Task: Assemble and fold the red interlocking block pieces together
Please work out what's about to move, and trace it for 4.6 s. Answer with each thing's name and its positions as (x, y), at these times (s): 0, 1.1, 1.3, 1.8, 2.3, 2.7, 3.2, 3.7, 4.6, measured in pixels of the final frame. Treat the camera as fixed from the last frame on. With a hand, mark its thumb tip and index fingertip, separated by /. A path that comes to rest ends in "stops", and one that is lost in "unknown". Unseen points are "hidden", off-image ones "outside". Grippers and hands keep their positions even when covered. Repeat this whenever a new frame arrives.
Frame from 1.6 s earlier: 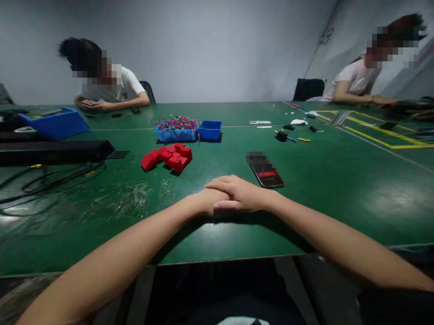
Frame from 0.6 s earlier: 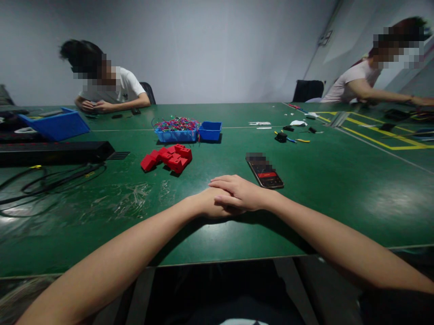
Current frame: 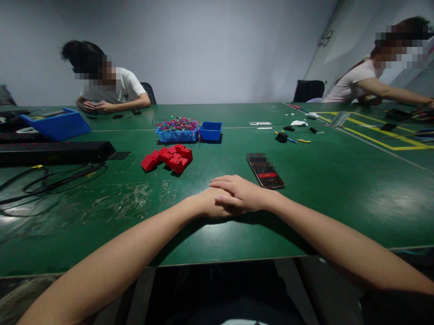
red U-shaped plastic block piece: (180, 161) (180, 158) (179, 159) (195, 165) (212, 168) (211, 167) (221, 169) (229, 167) (219, 167)
left hand: (238, 212)/(247, 208) (197, 165)/(189, 157) (197, 167)/(189, 159) (216, 178)/(215, 174) (224, 181)/(213, 167) (220, 179)/(211, 169) (223, 181)/(221, 173) (224, 181)/(225, 175) (216, 165)/(215, 172)
right hand: (215, 202)/(208, 187) (220, 192)/(218, 174) (220, 192)/(218, 174) (223, 188)/(218, 176) (227, 180)/(225, 178) (227, 180)/(225, 178) (231, 169)/(228, 161) (230, 165)/(228, 159) (221, 163)/(219, 158)

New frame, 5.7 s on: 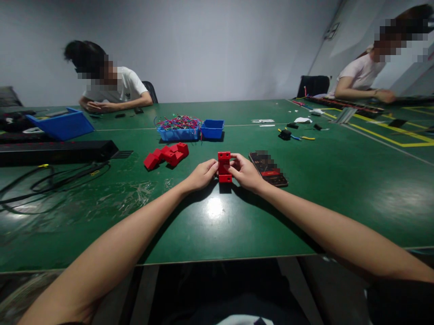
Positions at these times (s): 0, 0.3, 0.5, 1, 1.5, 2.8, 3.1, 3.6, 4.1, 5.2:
red U-shaped plastic block piece: (224, 168) (225, 168) (225, 168) (225, 169) (226, 169) (226, 168) (228, 163) (224, 170) (216, 164) (223, 161)
left hand: (219, 164)/(220, 171) (220, 164)/(219, 172) (221, 165)/(220, 173) (221, 164)/(219, 173) (220, 165)/(221, 172) (221, 163)/(219, 173) (223, 165)/(222, 173) (225, 166)/(223, 154) (214, 156)/(213, 157) (222, 163)/(217, 158)

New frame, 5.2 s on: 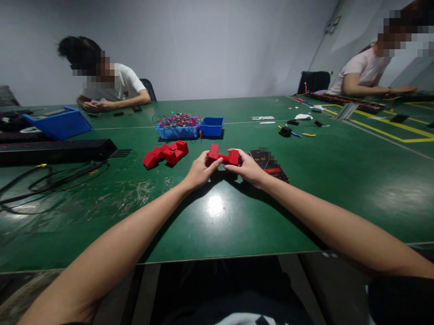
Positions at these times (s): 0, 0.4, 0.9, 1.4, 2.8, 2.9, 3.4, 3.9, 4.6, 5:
red U-shaped plastic block piece: (223, 158) (223, 160) (231, 169) (230, 166) (224, 155) stops
left hand: (222, 160)/(217, 156) (226, 166)/(218, 149) (230, 176)/(229, 158) (228, 174)/(225, 158) (222, 156)/(216, 151) (222, 155)/(216, 150) (220, 153)/(216, 152) (218, 154)/(215, 148) (218, 161)/(214, 147) (219, 159)/(216, 147)
right hand: (224, 168)/(227, 152) (224, 176)/(223, 162) (222, 180)/(220, 165) (222, 179)/(220, 161) (225, 159)/(222, 160) (224, 160)/(223, 160) (222, 171)/(221, 159) (222, 171)/(223, 159) (230, 160)/(230, 153) (233, 157)/(227, 154)

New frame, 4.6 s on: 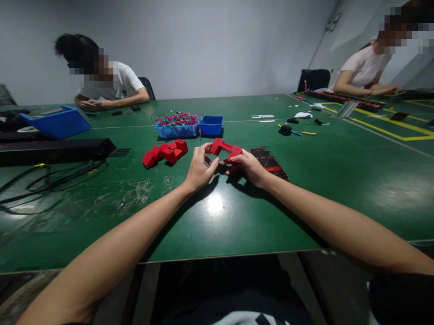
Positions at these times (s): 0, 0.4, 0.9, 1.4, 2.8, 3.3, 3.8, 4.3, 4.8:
left hand: (218, 160)/(213, 145) (219, 158)/(215, 146) (218, 158)/(217, 142) (221, 161)/(218, 143) (218, 157)/(217, 159) (220, 160)/(222, 163) (221, 159)/(223, 165) (228, 170)/(224, 158) (226, 162)/(219, 159)
right hand: (230, 159)/(230, 152) (232, 156)/(227, 153) (224, 160)/(225, 158) (224, 166)/(226, 159) (223, 172)/(222, 156) (222, 166)/(223, 158) (226, 158)/(226, 158) (232, 149)/(229, 158) (236, 143)/(229, 157)

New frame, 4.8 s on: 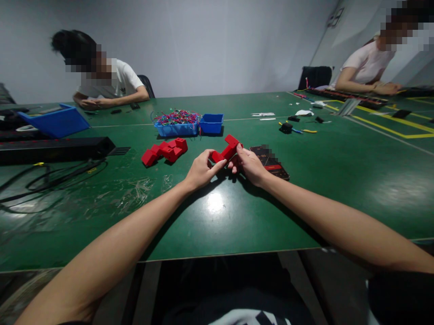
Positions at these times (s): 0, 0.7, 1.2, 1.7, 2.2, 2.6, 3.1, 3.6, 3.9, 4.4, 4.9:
red U-shaped plastic block piece: (226, 152) (218, 161) (214, 162) (220, 160) (225, 160) (228, 160) (228, 162) stops
left hand: (226, 161)/(219, 157) (223, 170)/(222, 160) (223, 168)/(218, 150) (225, 175)/(217, 141) (222, 169)/(217, 141) (222, 161)/(225, 162) (222, 162)/(223, 163) (221, 160)/(222, 162) stops
right hand: (237, 141)/(229, 156) (222, 169)/(216, 156) (223, 171)/(215, 160) (225, 159)/(222, 147) (226, 158)/(226, 146) (229, 158)/(230, 143) (226, 160)/(227, 147) (225, 160)/(226, 149) stops

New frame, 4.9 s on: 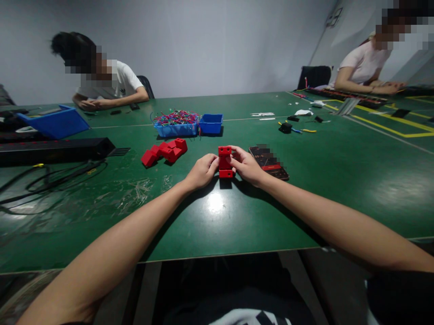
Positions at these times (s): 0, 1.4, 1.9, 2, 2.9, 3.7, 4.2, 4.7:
left hand: (219, 159)/(221, 164) (219, 159)/(220, 165) (220, 159)/(222, 164) (220, 159)/(222, 164) (218, 157)/(218, 168) (183, 138)/(175, 139) (159, 141)/(154, 145) (161, 145)/(156, 150)

